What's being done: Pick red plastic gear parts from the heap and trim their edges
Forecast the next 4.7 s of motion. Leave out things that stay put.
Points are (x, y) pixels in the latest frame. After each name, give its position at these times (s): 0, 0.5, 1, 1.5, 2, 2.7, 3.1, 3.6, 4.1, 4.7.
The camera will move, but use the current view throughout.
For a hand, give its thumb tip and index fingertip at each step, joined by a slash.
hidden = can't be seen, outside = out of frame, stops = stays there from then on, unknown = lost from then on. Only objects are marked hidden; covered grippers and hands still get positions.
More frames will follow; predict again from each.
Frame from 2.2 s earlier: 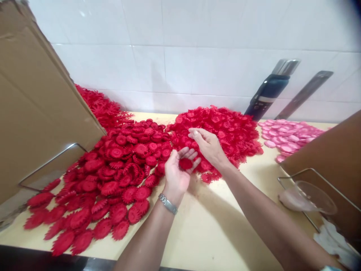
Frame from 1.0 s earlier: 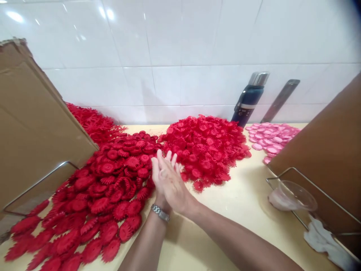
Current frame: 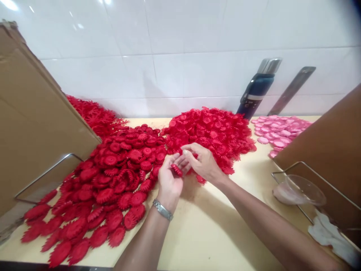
red gear-shaped plastic part: (177, 169) (186, 178) (184, 180) (184, 183) (186, 190) (190, 189) (186, 187) (191, 184) (188, 181) (184, 180)
left hand: (175, 155)/(180, 155) (191, 177)/(191, 169) (187, 176)/(184, 173) (191, 180)/(190, 177) (190, 177)/(191, 187) (192, 180)/(197, 187) (188, 177)/(192, 181) (196, 180)/(198, 174) (197, 185)/(199, 175) (185, 177)/(191, 172)

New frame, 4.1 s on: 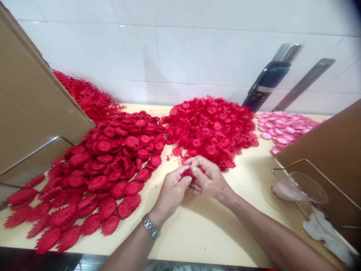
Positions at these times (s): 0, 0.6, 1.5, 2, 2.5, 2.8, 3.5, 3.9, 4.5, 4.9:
red gear-shaped plastic part: (188, 174) (184, 172) (184, 178) (180, 173) (180, 177) (180, 172) (177, 182) (179, 186) (179, 174) (176, 176)
left hand: (198, 178)/(200, 168) (186, 169)/(192, 165) (185, 167)/(191, 170) (179, 164)/(184, 171) (184, 168)/(187, 171) (181, 166)/(185, 165) (179, 164)/(180, 180) (181, 165)/(183, 185) (182, 166)/(184, 175) (174, 162)/(178, 180)
right hand: (191, 168)/(192, 174) (214, 128)/(211, 128) (186, 169)/(184, 175) (184, 165)/(183, 166) (200, 135)/(199, 139) (206, 127)/(201, 123) (178, 171)/(179, 171) (194, 144)/(191, 150) (192, 145)/(186, 147) (175, 177)/(177, 175)

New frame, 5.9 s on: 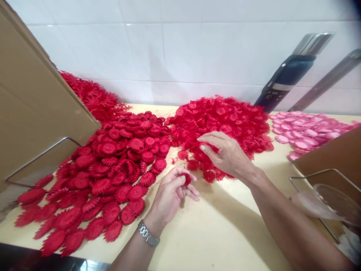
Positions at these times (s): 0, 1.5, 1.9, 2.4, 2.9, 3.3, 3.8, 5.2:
red gear-shaped plastic part: (186, 180) (191, 182) (185, 180) (180, 188) (186, 181) (181, 179) (181, 181) (180, 177)
left hand: (187, 176)/(188, 175) (193, 173)/(192, 185) (189, 174)/(188, 178) (181, 167)/(181, 183) (191, 175)/(191, 177) (186, 173)/(186, 182) (181, 169)/(181, 186) (181, 170)/(178, 183)
right hand: (203, 147)/(196, 142) (201, 151)/(197, 157) (226, 130)/(222, 131) (182, 178)/(185, 177) (220, 133)/(217, 134) (205, 144)/(200, 142) (185, 167)/(186, 175) (188, 162)/(187, 170)

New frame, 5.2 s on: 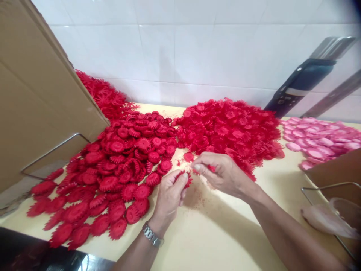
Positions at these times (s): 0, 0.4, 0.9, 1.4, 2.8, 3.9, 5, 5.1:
red gear-shaped plastic part: (186, 180) (184, 188) (192, 183) (186, 181) (186, 183) (187, 179) (192, 179) (192, 177)
left hand: (188, 173)/(185, 185) (184, 170)/(182, 189) (198, 178)/(197, 183) (190, 173)/(185, 185) (190, 172)/(191, 180) (190, 173)/(191, 178) (195, 176)/(191, 185) (194, 176)/(191, 184)
right hand: (196, 165)/(195, 174) (185, 182)/(188, 182) (225, 139)/(220, 139) (196, 163)/(196, 171) (202, 159)/(195, 160) (191, 173)/(186, 180) (193, 166)/(201, 174) (192, 165)/(200, 173)

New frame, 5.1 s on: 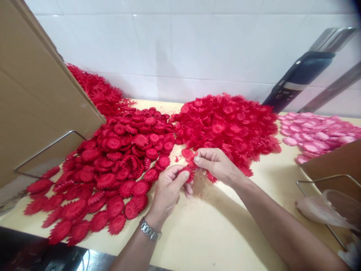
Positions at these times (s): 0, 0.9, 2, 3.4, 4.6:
red gear-shaped plastic part: (190, 172) (182, 182) (183, 179) (182, 177) (187, 167)
left hand: (192, 172)/(189, 179) (187, 167)/(180, 182) (184, 167)/(180, 180) (184, 167)/(180, 181) (186, 170)/(184, 181)
right hand: (190, 161)/(198, 168) (193, 163)/(192, 166) (196, 158)/(196, 163) (192, 163)/(192, 168) (185, 173)/(191, 177)

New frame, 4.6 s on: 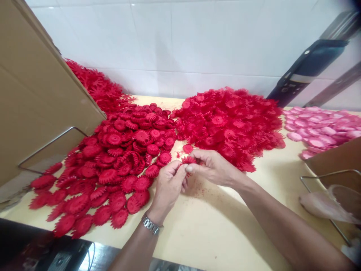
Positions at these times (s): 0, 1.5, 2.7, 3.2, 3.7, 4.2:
red gear-shaped plastic part: (188, 162) (184, 162) hidden hidden (154, 170) (151, 171)
left hand: (187, 166)/(185, 176) (184, 163)/(180, 166) (183, 162)/(182, 163) (199, 181)/(199, 192) (164, 218)/(167, 228) (150, 209)/(155, 215)
right hand: (187, 168)/(192, 172) (183, 170)/(188, 176) (218, 123)/(213, 124) (186, 146)/(184, 150) (153, 177)/(152, 171) (157, 174)/(150, 168)

